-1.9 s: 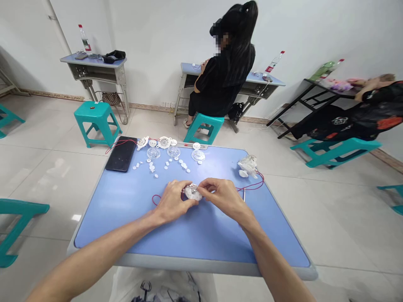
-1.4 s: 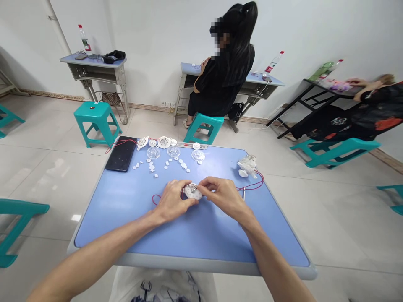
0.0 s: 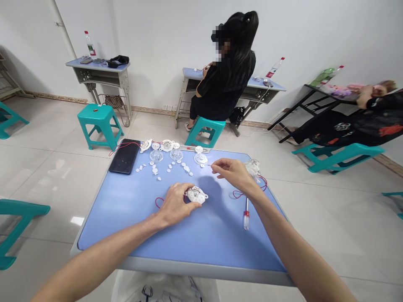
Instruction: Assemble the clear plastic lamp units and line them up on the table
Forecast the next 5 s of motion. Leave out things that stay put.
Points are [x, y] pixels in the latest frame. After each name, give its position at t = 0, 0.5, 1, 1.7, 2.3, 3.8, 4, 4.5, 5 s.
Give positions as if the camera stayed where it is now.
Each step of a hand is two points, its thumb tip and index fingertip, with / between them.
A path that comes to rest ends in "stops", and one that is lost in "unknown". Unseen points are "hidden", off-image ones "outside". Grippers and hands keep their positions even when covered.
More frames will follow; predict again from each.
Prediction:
right hand: [211, 167]/[211, 169] [207, 165]/[206, 167] [208, 165]/[206, 166] [208, 166]/[206, 167] [214, 167]/[213, 166] [204, 203]/[198, 200] [205, 202]/[199, 200] [207, 201]/[199, 198] [213, 187]/[209, 184]

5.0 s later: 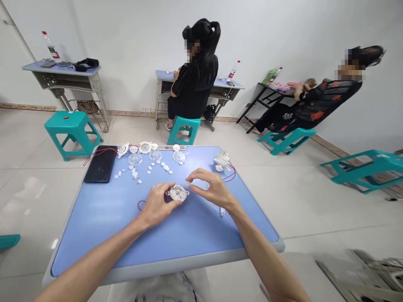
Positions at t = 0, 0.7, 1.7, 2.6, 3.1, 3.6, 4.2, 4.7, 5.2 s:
right hand: [191, 185]/[187, 183] [188, 168]/[188, 167] [188, 168]/[188, 167] [188, 168]/[188, 168] [192, 180]/[189, 177] [185, 199]/[177, 195] [186, 199]/[178, 197] stops

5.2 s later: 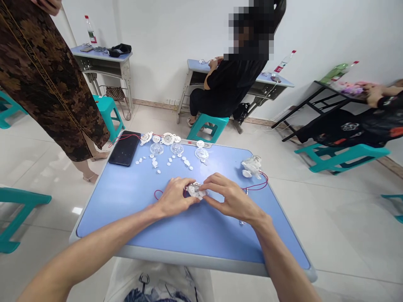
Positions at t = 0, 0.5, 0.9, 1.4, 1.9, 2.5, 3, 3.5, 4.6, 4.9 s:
small white plastic gear: [206, 154] [206, 154] [206, 154] [206, 154] [206, 154] [206, 154] [206, 154] [206, 154] [207, 162] [207, 162]
right hand: [206, 195]/[198, 192] [205, 195]/[201, 193] [205, 195]/[198, 192] [206, 195]/[199, 193] [207, 196]/[200, 192] [206, 195]/[198, 192] [207, 195]/[200, 191] [209, 194]/[201, 192] [210, 167]/[209, 162] [210, 167]/[209, 161]

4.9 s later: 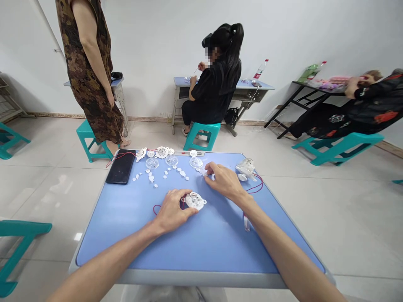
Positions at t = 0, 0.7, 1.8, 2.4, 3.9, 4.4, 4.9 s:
right hand: [208, 176]/[206, 170] [207, 175]/[205, 171] [207, 174]/[202, 167] [202, 204]/[194, 201] [215, 188]/[210, 188] [216, 179]/[211, 176] [214, 177]/[209, 169]

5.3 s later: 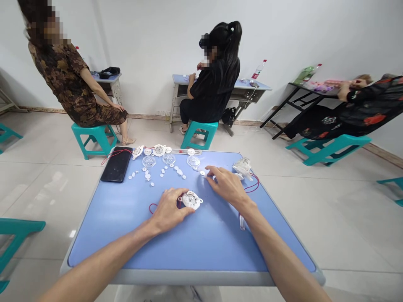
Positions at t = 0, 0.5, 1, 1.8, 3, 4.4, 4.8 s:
right hand: [211, 177]/[205, 169] [204, 198]/[200, 195] [197, 206]/[193, 205] [196, 206]/[194, 206] [196, 203]/[194, 202] [198, 204]/[190, 203] [199, 204]/[190, 203]

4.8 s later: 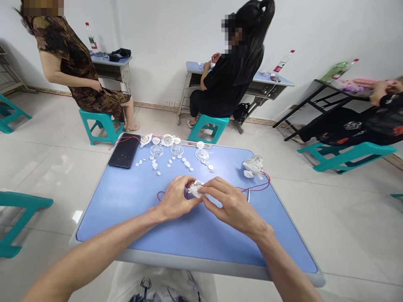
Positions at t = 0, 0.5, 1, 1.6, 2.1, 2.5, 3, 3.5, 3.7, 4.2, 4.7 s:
right hand: [206, 196]/[196, 194] [205, 193]/[197, 192] [213, 187]/[207, 185] [218, 174]/[216, 170] [218, 174]/[218, 168] [219, 174]/[218, 168] [217, 173]/[217, 167] [218, 174]/[218, 167] [218, 175]/[218, 167] [220, 172]/[220, 167] [203, 191]/[203, 188]

